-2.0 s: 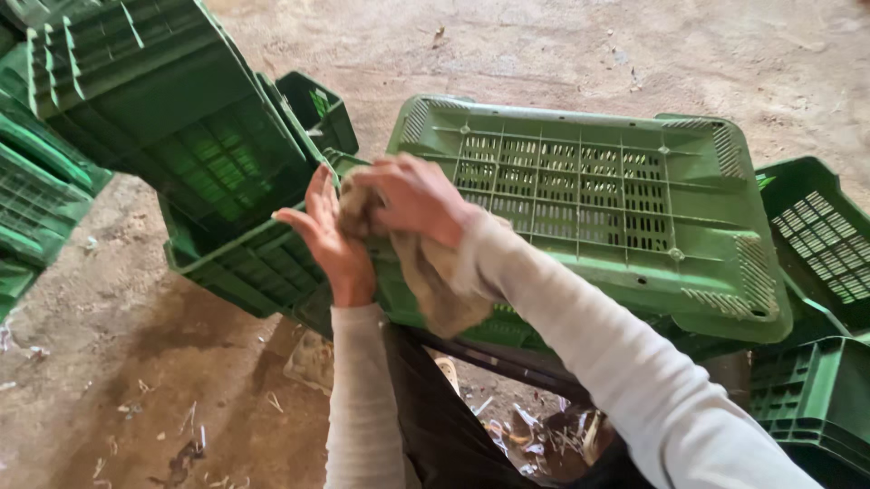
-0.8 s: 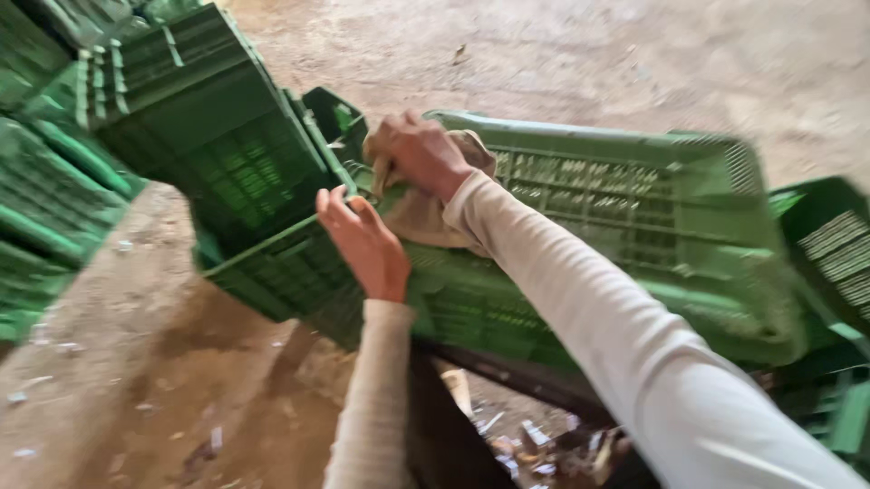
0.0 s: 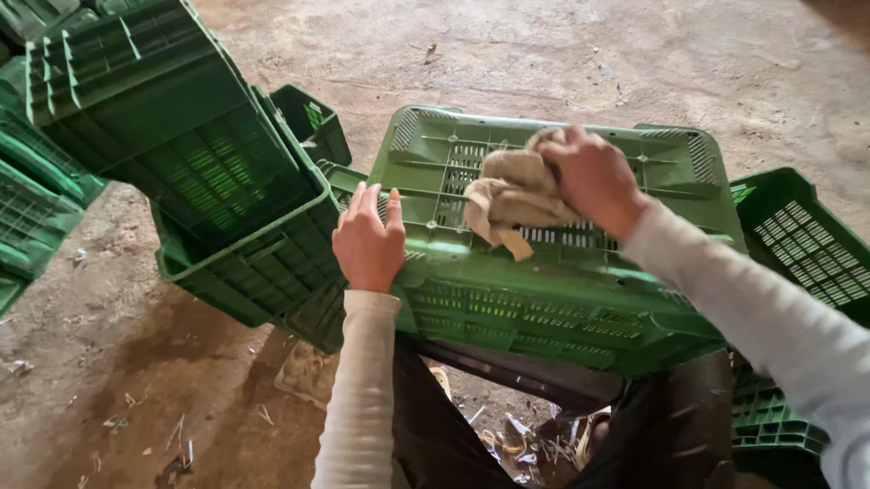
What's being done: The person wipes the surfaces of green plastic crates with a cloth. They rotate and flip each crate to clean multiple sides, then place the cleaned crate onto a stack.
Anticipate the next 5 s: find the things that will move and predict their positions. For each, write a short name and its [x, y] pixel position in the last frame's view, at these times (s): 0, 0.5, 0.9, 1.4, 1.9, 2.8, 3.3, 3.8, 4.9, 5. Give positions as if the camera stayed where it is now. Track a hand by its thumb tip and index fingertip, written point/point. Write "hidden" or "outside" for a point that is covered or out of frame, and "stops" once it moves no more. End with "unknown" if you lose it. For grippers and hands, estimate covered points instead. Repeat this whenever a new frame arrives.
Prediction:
green plastic crate: [551, 238] [559, 224] [550, 230] [554, 233] [549, 236] [536, 229] [542, 231] [556, 230] [569, 222] [571, 222]
beige cloth: [517, 193] [551, 294] [585, 273] [464, 280] [697, 301] [688, 283] [633, 198] [581, 255] [431, 106] [415, 105]
left hand: [393, 196]/[377, 187] [396, 194]/[381, 185] [396, 196]/[379, 188] [388, 202]/[378, 189] [396, 210]/[360, 188] [572, 223]/[547, 184] [580, 224]/[549, 185] [549, 222]/[547, 194] [538, 208]/[509, 176] [532, 202]/[502, 169]
right hand: [551, 166]/[547, 155] [592, 283]/[580, 258] [615, 198]/[608, 186] [503, 253]/[491, 239] [720, 292]/[738, 272] [684, 209]/[684, 194] [640, 100]/[642, 104] [492, 116]/[472, 104] [437, 101]/[426, 102] [410, 99]/[398, 105]

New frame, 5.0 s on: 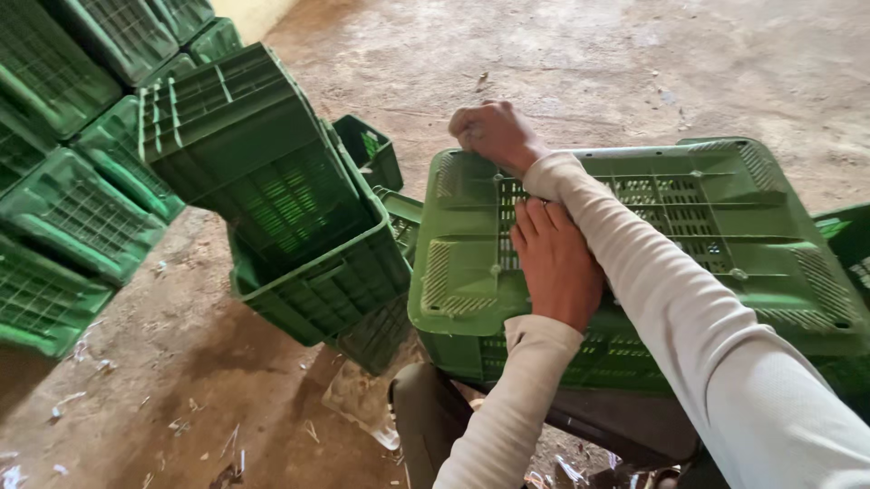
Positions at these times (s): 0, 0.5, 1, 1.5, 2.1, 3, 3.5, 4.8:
green plastic crate: [628, 258] [625, 262] [610, 271] [605, 271] [600, 265] [616, 262] [609, 264] [618, 256]
beige cloth: [468, 137] [553, 208] [715, 191] [699, 206] [737, 247] [585, 229] [679, 213] [534, 189]
left hand: [587, 236]/[555, 203] [570, 238]/[539, 198] [589, 238]/[558, 212] [597, 219]/[558, 203] [601, 220]/[571, 214] [538, 212]/[540, 209] [395, 214]/[381, 198] [377, 234]/[389, 218]
right hand: [463, 132]/[450, 137] [524, 217]/[504, 211] [754, 225]/[762, 192] [706, 239]/[751, 236] [803, 284]/[802, 257] [577, 292]/[579, 253] [701, 240]/[708, 212] [436, 173]/[421, 172]

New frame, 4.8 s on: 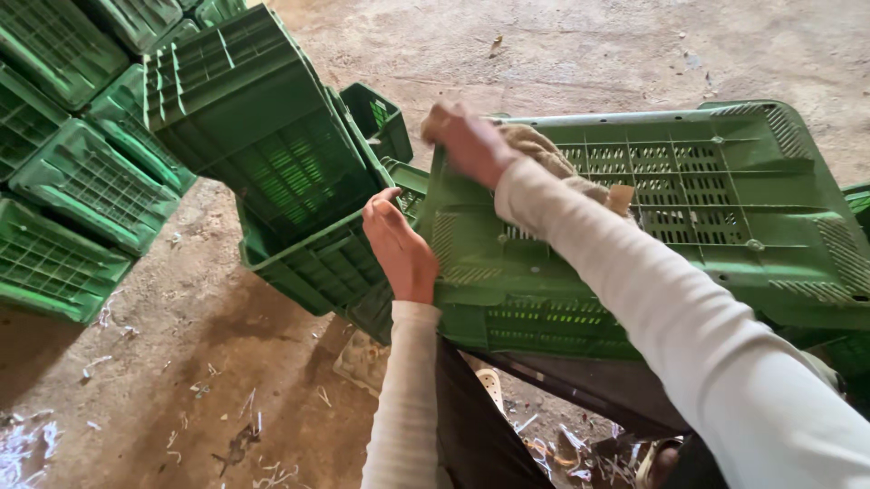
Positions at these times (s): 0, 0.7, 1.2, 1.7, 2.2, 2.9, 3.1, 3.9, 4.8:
green plastic crate: [639, 231] [649, 230] [640, 231] [638, 232] [631, 232] [630, 234] [630, 234] [600, 234] [612, 234]
beige cloth: [551, 160] [499, 227] [568, 285] [544, 251] [664, 281] [680, 183] [565, 199] [784, 230] [692, 180]
left hand: [384, 206]/[397, 190] [345, 223]/[359, 206] [455, 201]/[436, 195] [454, 211]/[436, 202] [440, 221]/[434, 200] [444, 221]/[434, 203] [439, 221]/[434, 203] [611, 228]/[582, 183] [573, 236]/[581, 199]
right hand: [447, 144]/[431, 142] [473, 320]/[441, 299] [673, 348]/[651, 344] [526, 328]/[506, 274] [708, 311]/[720, 291] [629, 219]/[639, 194] [511, 241]/[511, 206] [753, 234]/[818, 162] [669, 158]/[663, 143]

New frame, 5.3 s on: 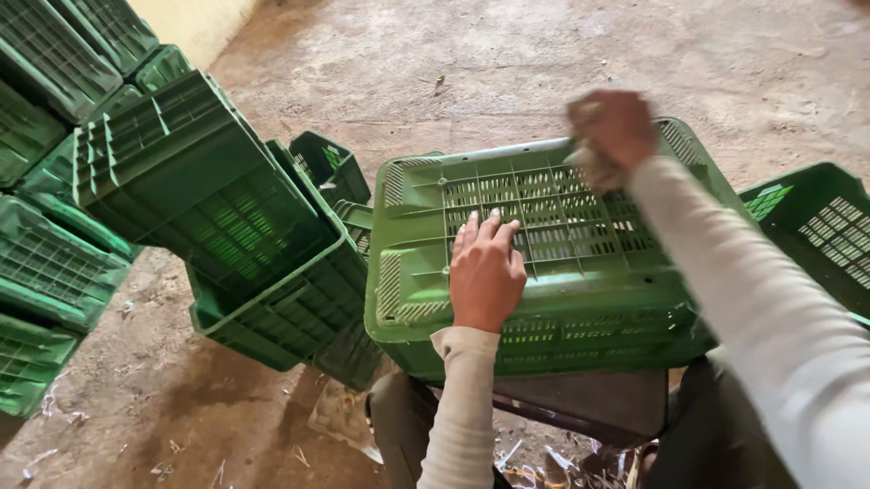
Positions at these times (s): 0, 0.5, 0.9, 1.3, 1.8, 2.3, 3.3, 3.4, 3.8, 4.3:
green plastic crate: [557, 249] [583, 243] [571, 245] [559, 248] [563, 252] [566, 247] [567, 235] [569, 235] [554, 234] [551, 224]
beige cloth: [593, 156] [366, 208] [543, 258] [773, 222] [633, 354] [725, 347] [794, 236] [800, 231] [745, 208] [724, 190]
left hand: [513, 249]/[513, 220] [442, 226]/[419, 215] [395, 257]/[419, 233] [408, 248]/[436, 232] [386, 354]/[370, 333] [391, 329]/[384, 308] [371, 171]/[348, 193] [389, 156]/[358, 171] [524, 144]/[489, 161] [669, 214]/[624, 149]
right hand: [575, 122]/[572, 116] [380, 216]/[363, 220] [558, 285]/[511, 285] [770, 234]/[790, 221] [650, 351]/[668, 324] [734, 328]/[742, 304] [839, 211]/outside [834, 199]/outside [753, 192]/[788, 152] [722, 195]/[727, 165]

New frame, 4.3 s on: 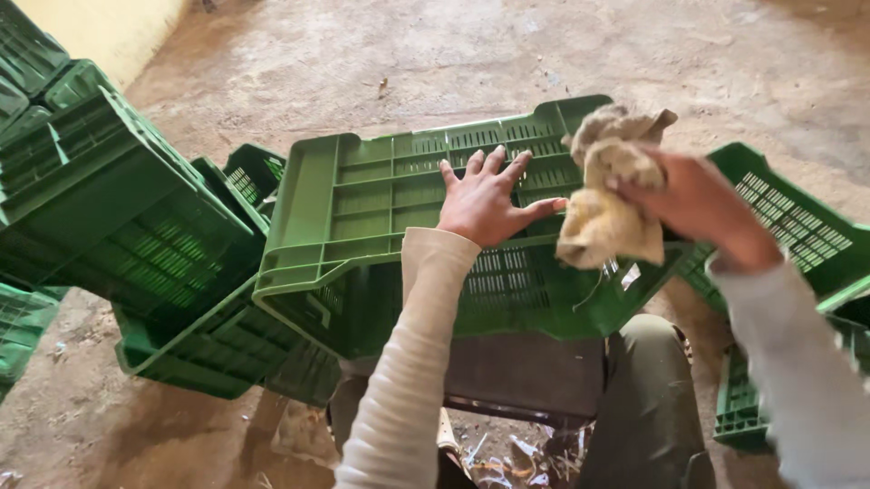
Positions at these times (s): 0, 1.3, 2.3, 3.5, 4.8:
beige cloth: [612, 183] [563, 124] [505, 109] [506, 103] [481, 95]
left hand: [561, 208]/[523, 148] [512, 186]/[511, 154] [512, 155]/[485, 153] [490, 135]/[469, 134] [492, 131]/[456, 125]
right hand: [608, 188]/[613, 160] [562, 107]/[592, 93] [512, 107]/[514, 86] [517, 105]/[522, 94] [494, 98]/[502, 88]

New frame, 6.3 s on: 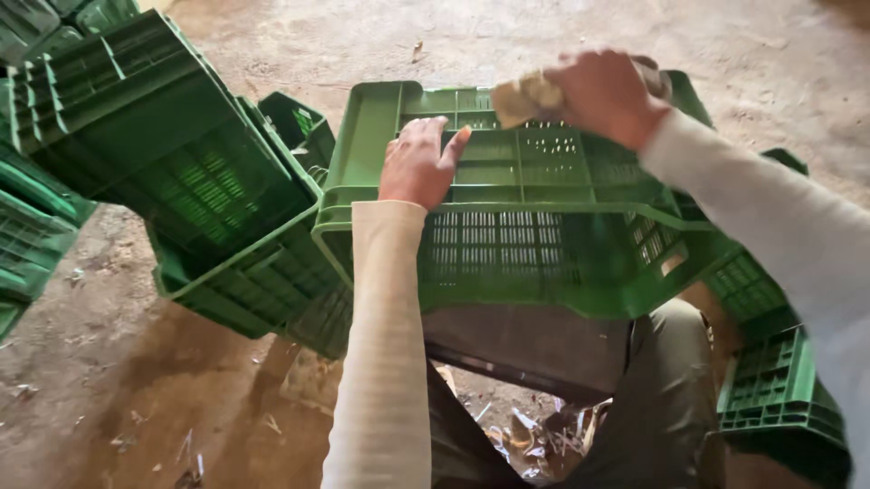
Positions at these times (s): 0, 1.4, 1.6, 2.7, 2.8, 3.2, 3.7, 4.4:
green plastic crate: [530, 194] [526, 192] [523, 188] [515, 185] [518, 186] [527, 182] [523, 186] [529, 191]
beige cloth: [533, 98] [534, 136] [535, 157] [449, 77] [454, 100] [485, 177] [455, 128] [400, 136]
left hand: [467, 129]/[443, 116] [446, 139]/[434, 109] [445, 137]/[431, 105] [439, 104]/[412, 76] [428, 100]/[391, 70] [424, 96]/[394, 71] [415, 96]/[395, 72] [326, 100]/[350, 97]
right hand: [553, 110]/[555, 85] [567, 164]/[552, 144] [577, 183]/[548, 169] [463, 90]/[467, 71] [476, 112]/[473, 90] [517, 200]/[497, 179] [448, 128]/[444, 105] [430, 162]/[418, 146]

